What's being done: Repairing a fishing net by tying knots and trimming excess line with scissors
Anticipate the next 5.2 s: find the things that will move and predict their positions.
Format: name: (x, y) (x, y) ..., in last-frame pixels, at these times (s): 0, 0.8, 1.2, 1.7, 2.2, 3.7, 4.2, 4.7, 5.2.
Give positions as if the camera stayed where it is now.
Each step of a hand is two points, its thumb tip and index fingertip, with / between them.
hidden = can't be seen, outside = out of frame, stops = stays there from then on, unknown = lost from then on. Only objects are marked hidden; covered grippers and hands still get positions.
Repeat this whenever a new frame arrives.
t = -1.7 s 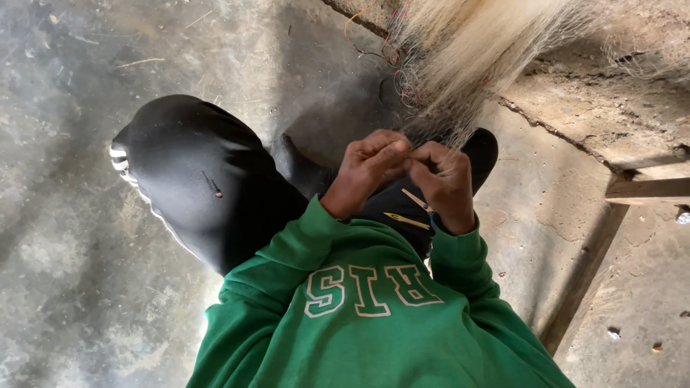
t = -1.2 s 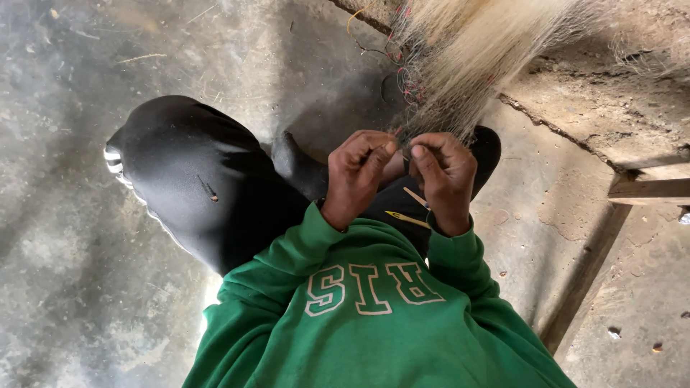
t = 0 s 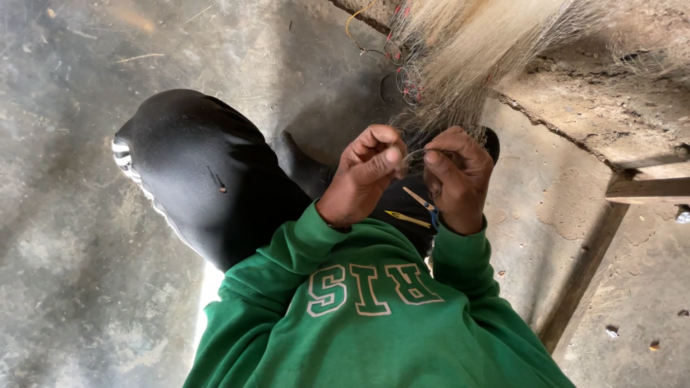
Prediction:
left hand: (397, 153)/(394, 141) (399, 162)/(388, 147) (396, 164)/(382, 147) (394, 162)/(380, 147) (398, 168)/(388, 147) (423, 159)/(422, 176) (375, 135)/(366, 133) (370, 138)/(358, 138) (369, 137)/(363, 137)
right hand: (429, 152)/(428, 149) (461, 165)/(461, 149) (458, 169)/(452, 157) (408, 176)/(410, 174) (440, 146)/(436, 151) (465, 177)/(447, 173) (459, 171)/(457, 174) (420, 162)/(413, 157) (423, 173)/(431, 183)

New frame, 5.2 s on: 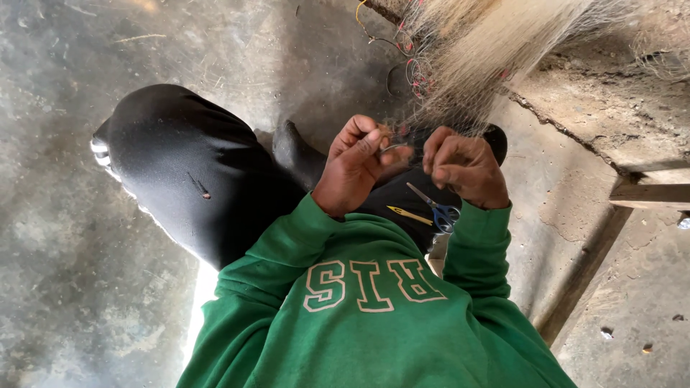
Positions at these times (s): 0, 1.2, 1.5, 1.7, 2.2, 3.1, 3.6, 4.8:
blue-handled scissors: (436, 206) (436, 206) (436, 206) (436, 206) (436, 206) (436, 206) (443, 206) (461, 208)
pale nylon fishing net: (474, 59) (487, 52) (496, 51) (502, 44) (513, 33) (499, 45) (499, 42) (485, 45)
metal ring with red mark: hidden hidden (387, 131) (368, 126) (351, 139) (369, 145) (370, 147) (365, 143)
left hand: (379, 132)/(372, 131) (431, 187)/(438, 184) (414, 181)/(438, 119) (395, 133)/(432, 117) (367, 134)/(407, 130) (380, 151)/(419, 139) (381, 155)/(420, 137) (376, 152)/(410, 132)
right hand: (433, 171)/(440, 182) (411, 193)/(407, 197) (427, 206)/(419, 201) (437, 199)/(423, 191) (471, 179)/(444, 179) (484, 160)/(456, 149) (438, 215)/(447, 207) (475, 215)/(460, 201)

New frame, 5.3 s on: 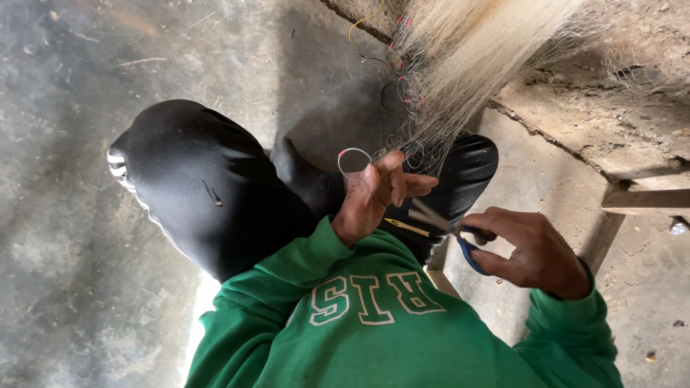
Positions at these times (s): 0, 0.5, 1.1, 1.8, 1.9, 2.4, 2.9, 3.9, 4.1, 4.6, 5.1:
blue-handled scissors: (453, 228) (452, 218) (452, 215) (454, 215) (460, 223) (463, 224) (458, 216) (455, 211) (454, 211) (448, 220) (527, 178)
pale nylon fishing net: (466, 70) (465, 74) (467, 75) (466, 74) (466, 72) (472, 67) (471, 70) (467, 71) (466, 71) (468, 65) (485, 65)
metal ring with red mark: (355, 164) (357, 170) (361, 173) (360, 168) (355, 158) (352, 159) (353, 164) (354, 168) (354, 167) (359, 163) (385, 167)
left hand: (367, 170)/(401, 153) (372, 179)/(400, 160) (374, 183)/(403, 166) (376, 178)/(405, 162) (364, 163)/(398, 150) (361, 166)/(389, 146) (366, 173)/(392, 150) (365, 177)/(394, 154) (366, 176)/(394, 153) (373, 174)/(400, 155) (396, 178)/(416, 188)
right hand: (473, 253)/(462, 225) (465, 242)/(461, 217) (463, 238)/(459, 213) (467, 236)/(464, 214) (475, 246)/(466, 220) (472, 257)/(458, 229) (469, 244)/(456, 220) (465, 239)/(454, 217) (465, 238)/(453, 219) (465, 249)/(444, 227) (535, 220)/(490, 191)

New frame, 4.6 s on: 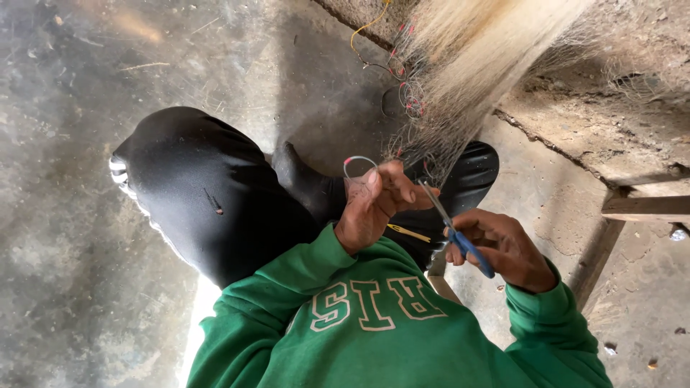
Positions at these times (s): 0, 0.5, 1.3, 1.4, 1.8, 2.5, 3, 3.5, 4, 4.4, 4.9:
blue-handled scissors: (451, 226) (538, 186) (552, 213) (552, 215) (560, 227) (500, 226) (479, 220) (478, 223) (476, 218) (483, 215) (478, 213)
pale nylon fishing net: (470, 73) (488, 74) (500, 74) (501, 75) (505, 79) (495, 74) (485, 71) (482, 73) stops
metal ring with red mark: (361, 169) (387, 173) (392, 178) (394, 181) (399, 186) (394, 183) (388, 190) (388, 190) (389, 188) (385, 186) (383, 190)
left hand: (375, 180)/(402, 161) (399, 185)/(418, 194) (389, 171)/(389, 178) (390, 171)/(388, 176) (425, 198)/(406, 184) (424, 198)/(404, 174) (419, 206)/(392, 186) (419, 203)/(394, 184) (419, 202)/(393, 184) stops
right hand: (468, 256)/(446, 233) (538, 228)/(493, 198) (555, 250)/(504, 218) (552, 251)/(502, 220) (560, 263)/(507, 231) (504, 269)/(470, 229) (481, 233)/(486, 206) (474, 233)/(483, 210) (478, 228)/(482, 209) (487, 235)/(495, 200) (478, 230)/(491, 200)

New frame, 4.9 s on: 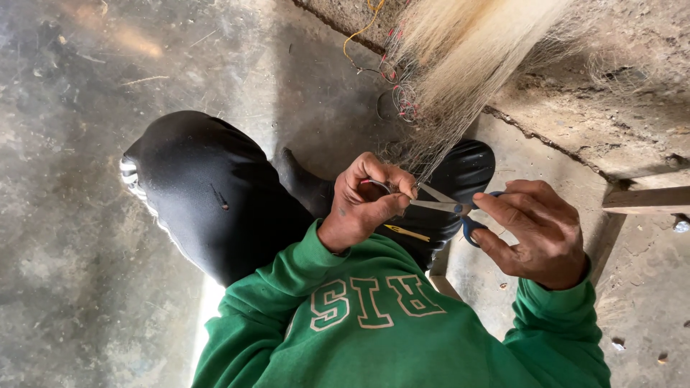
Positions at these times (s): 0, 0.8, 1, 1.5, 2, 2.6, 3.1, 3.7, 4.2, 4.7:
blue-handled scissors: (461, 209) (460, 210) (474, 206) (431, 223) (420, 226) stops
metal ring with red mark: (374, 191) (377, 191) (376, 187) (357, 170) (367, 173) (376, 179) (379, 181) (385, 184) (385, 170) hidden
left hand: (406, 199)/(379, 187) (407, 199)/(379, 187) (407, 195)/(376, 186) (378, 169)/(365, 156) (375, 172)/(372, 158) (383, 179)/(380, 164) (382, 178)/(381, 165) (380, 180)/(384, 163) (397, 190)/(380, 150) (396, 175)/(423, 215)
right hand: (469, 227)/(480, 197) (473, 221)/(479, 200) (487, 223)/(495, 198) (439, 229)/(431, 219) (429, 231)/(429, 222) (411, 208)/(405, 192) (411, 222)/(417, 222) (453, 178)/(441, 172) (428, 212)/(418, 204) (419, 201)/(408, 181)

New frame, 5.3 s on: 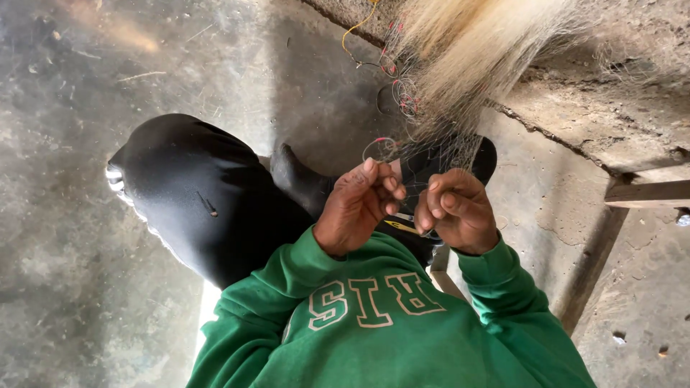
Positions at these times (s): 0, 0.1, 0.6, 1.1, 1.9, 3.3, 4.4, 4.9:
pale nylon fishing net: (461, 70) (460, 70) (462, 73) (478, 64) (485, 53) (470, 38) (460, 62) (459, 64)
left hand: (371, 165)/(390, 176) (373, 169)/(389, 183) (367, 167)/(380, 179) (399, 172)/(402, 174) (436, 165)/(469, 163) (386, 139)/(425, 155) (406, 167)/(425, 185) (405, 175)/(423, 182)
right hand: (444, 201)/(432, 190) (445, 200)/(433, 188) (451, 191)/(438, 184) (437, 208)/(430, 203) (467, 230)/(453, 225) (484, 210)/(471, 212) (490, 219)/(478, 223) (482, 215)/(471, 217)

